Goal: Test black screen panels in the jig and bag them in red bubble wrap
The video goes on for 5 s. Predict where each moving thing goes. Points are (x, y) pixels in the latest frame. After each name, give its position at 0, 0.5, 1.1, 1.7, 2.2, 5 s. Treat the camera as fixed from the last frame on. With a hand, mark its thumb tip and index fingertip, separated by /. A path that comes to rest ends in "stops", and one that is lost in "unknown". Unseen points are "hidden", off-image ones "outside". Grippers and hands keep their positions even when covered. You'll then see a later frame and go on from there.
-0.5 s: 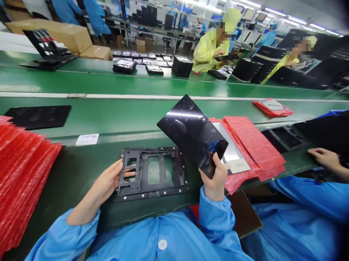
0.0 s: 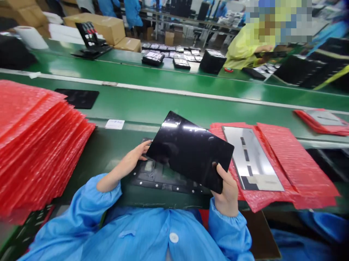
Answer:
black glossy screen panel: (190, 151) (172, 165) (171, 165) (172, 164) (171, 164) (162, 149)
left hand: (144, 145)/(152, 142) (149, 155)/(148, 145) (148, 156)/(147, 147) (148, 158)/(146, 150) (148, 159)/(146, 150) (132, 147)/(143, 145)
right hand: (217, 164)/(214, 157) (191, 167)/(200, 154) (189, 168)/(199, 156) stops

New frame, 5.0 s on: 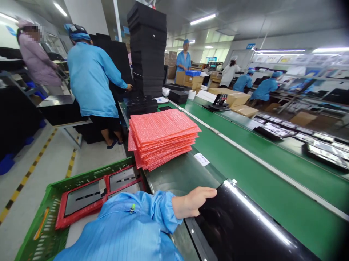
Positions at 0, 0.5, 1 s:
black glossy screen panel: (251, 231) (248, 258) (292, 205)
left hand: (218, 192)/(224, 199) outside (268, 191)/(268, 188)

